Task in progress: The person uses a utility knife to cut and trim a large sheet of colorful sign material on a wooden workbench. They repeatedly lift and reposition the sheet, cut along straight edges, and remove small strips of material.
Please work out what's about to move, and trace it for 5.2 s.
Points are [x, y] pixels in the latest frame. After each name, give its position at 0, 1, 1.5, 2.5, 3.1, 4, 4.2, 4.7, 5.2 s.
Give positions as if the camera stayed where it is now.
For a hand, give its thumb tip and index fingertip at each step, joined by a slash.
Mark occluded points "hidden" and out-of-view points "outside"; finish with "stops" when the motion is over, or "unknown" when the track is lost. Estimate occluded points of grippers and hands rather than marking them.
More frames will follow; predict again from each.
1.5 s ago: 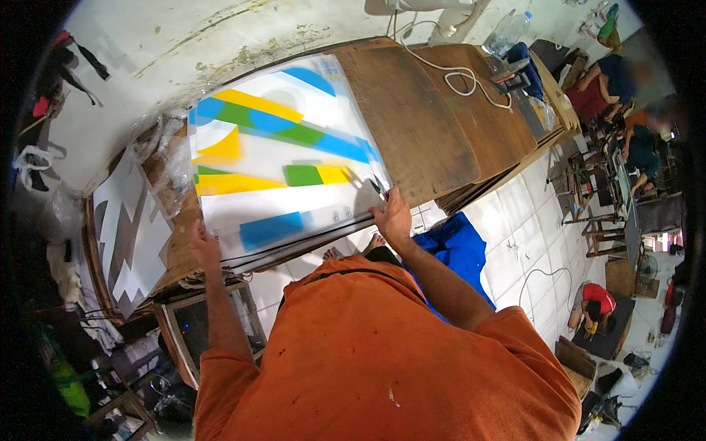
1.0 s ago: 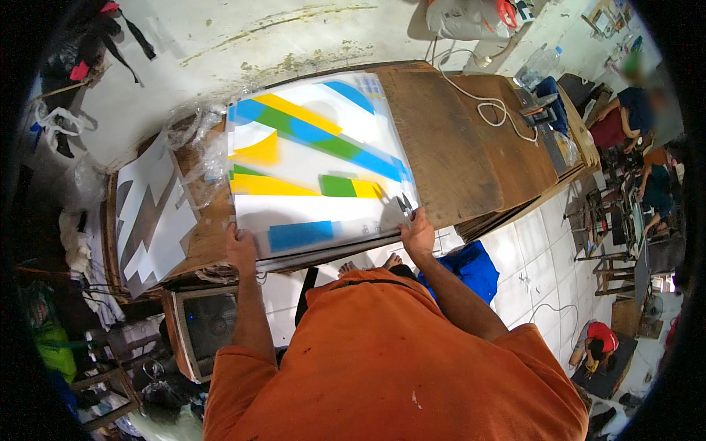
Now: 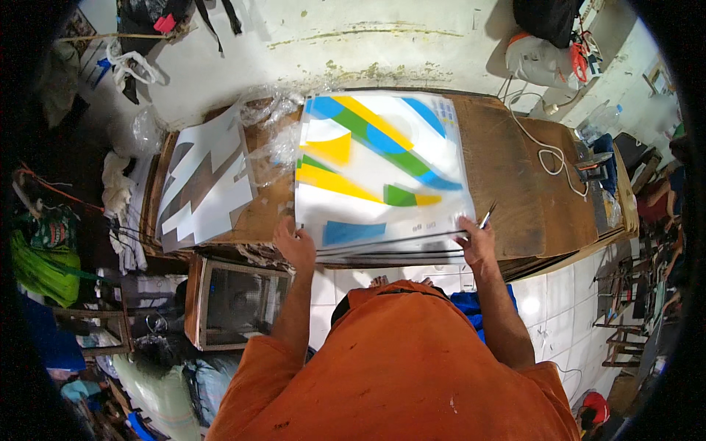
small thread snips: [487, 218] [486, 213] [473, 198] [468, 159] [568, 213] [546, 241] [552, 226] [547, 234] [528, 239]
translucent sheet with colorful geometric print: [381, 169] [376, 173] [382, 175] [388, 166] [479, 165] [476, 188] [483, 181] [485, 180] [479, 185]
left hand: [300, 231]/[288, 221] [302, 239]/[303, 239] [295, 241]/[296, 241] [290, 214]/[283, 204] [395, 196]/[388, 183] [394, 218]/[397, 219] [404, 225]/[409, 224] [391, 207]/[391, 209] [460, 254]/[455, 251]
right hand: [462, 220]/[467, 215] [466, 221]/[471, 219] [454, 207]/[455, 203] [451, 176]/[452, 166] [552, 214]/[550, 203] [529, 245]/[536, 241] [536, 228]/[543, 227] [530, 236]/[533, 235] [515, 236]/[515, 236]

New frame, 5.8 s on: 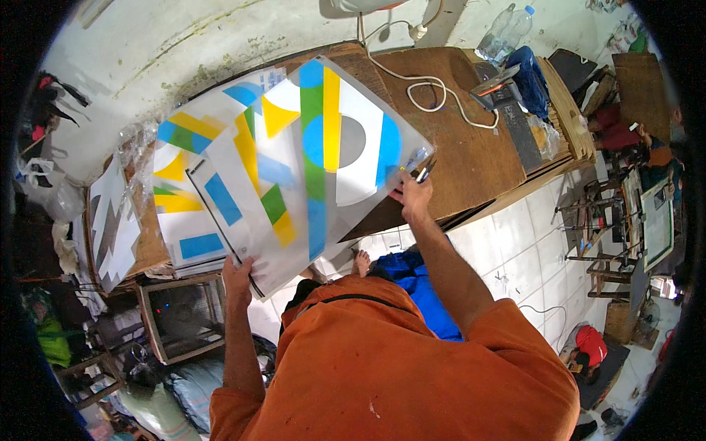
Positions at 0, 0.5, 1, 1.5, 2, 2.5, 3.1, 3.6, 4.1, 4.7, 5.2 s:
small thread snips: [425, 172] [436, 166] [437, 159] [441, 152] [446, 153] [450, 155] [455, 150] [474, 155] [370, 286] [332, 264] [327, 261]
left hand: [251, 258]/[245, 249] [251, 258]/[246, 250] [250, 260]/[248, 253] [253, 259]/[253, 254] [251, 253]/[255, 251] [255, 253]/[254, 252] [252, 243]/[256, 243] [274, 264]/[278, 265] [296, 268]/[300, 267] [295, 267]/[301, 267] [291, 270]/[296, 272]
right hand: [400, 173]/[407, 170] [412, 169]/[423, 168] [414, 165]/[421, 163] [419, 160]/[431, 159] [426, 158]/[438, 156] [432, 157]/[443, 158] [437, 153]/[440, 155] [457, 155]/[464, 160] [374, 265]/[359, 274] [338, 263]/[330, 273] [332, 261]/[327, 271]

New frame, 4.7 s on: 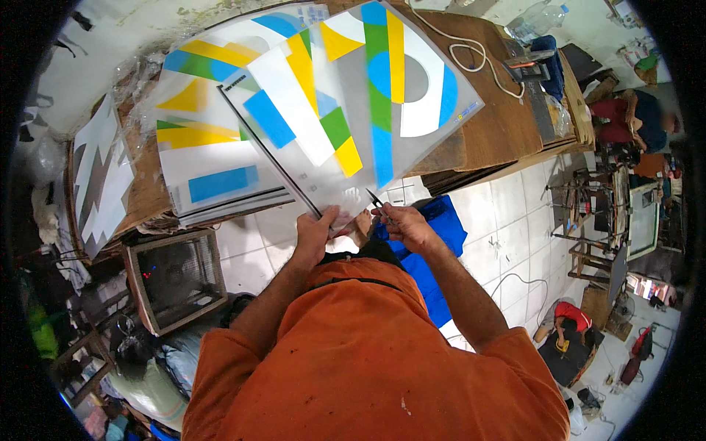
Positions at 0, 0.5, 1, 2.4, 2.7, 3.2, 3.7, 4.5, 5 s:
small thread snips: [378, 204] [370, 202] [374, 207] [338, 190] [330, 196] [322, 204] [316, 207] [291, 169] [285, 145]
translucent sheet with colorful geometric print: [351, 105] [351, 109] [350, 111] [341, 103] [339, 104] stops
small clear film piece with white lettering: hidden hidden hidden hidden hidden hidden hidden [299, 223] [286, 226]
left hand: [335, 208]/[339, 208] [333, 210]/[336, 213] [330, 214]/[334, 215] [324, 215]/[326, 217] [321, 216]/[324, 217] [323, 217]/[326, 217] [320, 220]/[323, 222] [295, 234]/[298, 226] [275, 238]/[280, 230]
right hand: [387, 203]/[374, 214] [376, 202]/[368, 214] [372, 201]/[365, 215] [340, 185]/[354, 191] [333, 191]/[352, 190] [326, 199]/[341, 202] [321, 203]/[328, 205] [294, 207]/[299, 192] [276, 193]/[292, 170]

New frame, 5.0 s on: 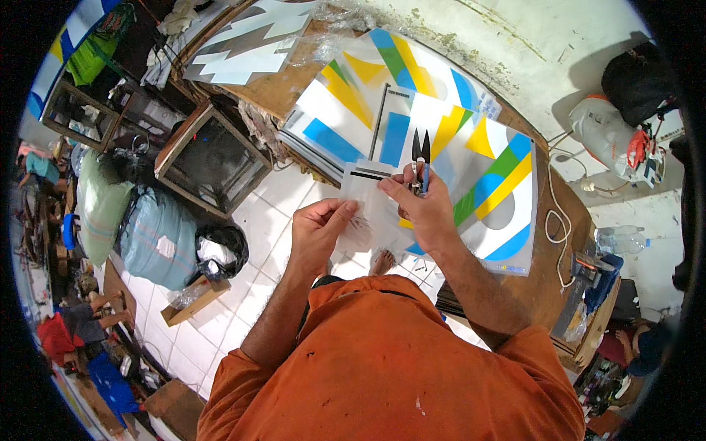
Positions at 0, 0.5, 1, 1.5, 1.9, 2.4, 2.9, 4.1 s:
small thread snips: [420, 163] [389, 160] [328, 229] [303, 208] [299, 209] [291, 241] [275, 224] [289, 174]
small clear film piece with white lettering: [366, 207] [313, 198] [260, 211] [247, 234] [246, 230] [232, 220] [238, 227] [238, 186]
left hand: [351, 207]/[356, 207] [299, 199]/[311, 205] [251, 205]/[259, 208] [235, 225]/[244, 232] [237, 225]/[249, 234] [221, 212]/[234, 215] [228, 218]/[238, 224] [212, 199]/[237, 200]
right hand: [386, 182]/[408, 181] [345, 179]/[366, 183] [335, 237]/[320, 235] [277, 230]/[289, 222] [274, 215]/[283, 228] [296, 245]/[285, 238] [278, 236]/[277, 245] [266, 189]/[274, 191]

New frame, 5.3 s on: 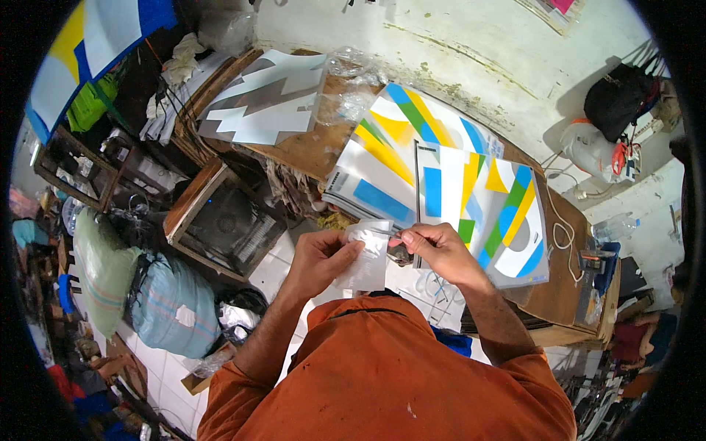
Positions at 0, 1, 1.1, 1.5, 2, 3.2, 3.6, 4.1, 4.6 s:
small thread snips: [397, 234] [321, 202] [326, 199] [380, 229] [451, 283] [424, 273] [426, 266] [426, 259] [427, 258]
small clear film piece with white lettering: [364, 256] [290, 189] [302, 161] hidden hidden hidden hidden hidden hidden
left hand: [359, 246]/[359, 252] [293, 181]/[292, 188] [299, 156]/[299, 161] [332, 114]/[334, 117] [389, 227]/[387, 235] [421, 260]/[416, 264] [421, 261]/[418, 263] [419, 251]/[417, 255] [416, 245]/[413, 250]
right hand: [404, 237]/[394, 242] [324, 196]/[323, 212] [330, 195]/[327, 212] [390, 229]/[372, 240] [446, 285]/[446, 295] [429, 277]/[415, 281] [430, 269]/[417, 275] [429, 259]/[422, 270] [431, 260]/[419, 268]

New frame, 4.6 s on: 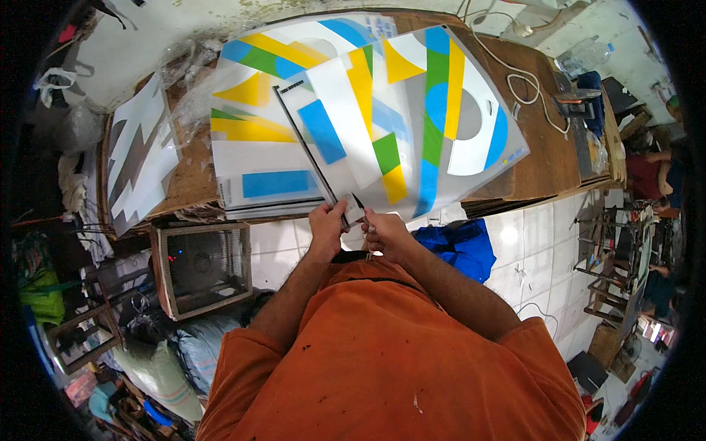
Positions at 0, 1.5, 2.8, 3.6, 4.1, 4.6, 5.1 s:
small thread snips: [362, 207] [329, 167] [337, 179] [320, 161] [304, 132] [299, 126] [298, 128]
translucent sheet with colorful geometric print: [402, 125] [396, 121] [400, 125] [399, 123] [388, 115] [392, 119] [395, 124]
left hand: [343, 199]/[345, 204] [335, 196]/[339, 200] [316, 165]/[316, 169] [314, 166]/[314, 171] [306, 166]/[307, 174] [275, 120]/[278, 129] [290, 111]/[284, 119]
right hand: [367, 208]/[360, 223] [334, 166]/[333, 184] [344, 183]/[348, 200] [324, 160]/[325, 175] [308, 132]/[306, 145] [304, 126]/[299, 138] [301, 129]/[296, 138]

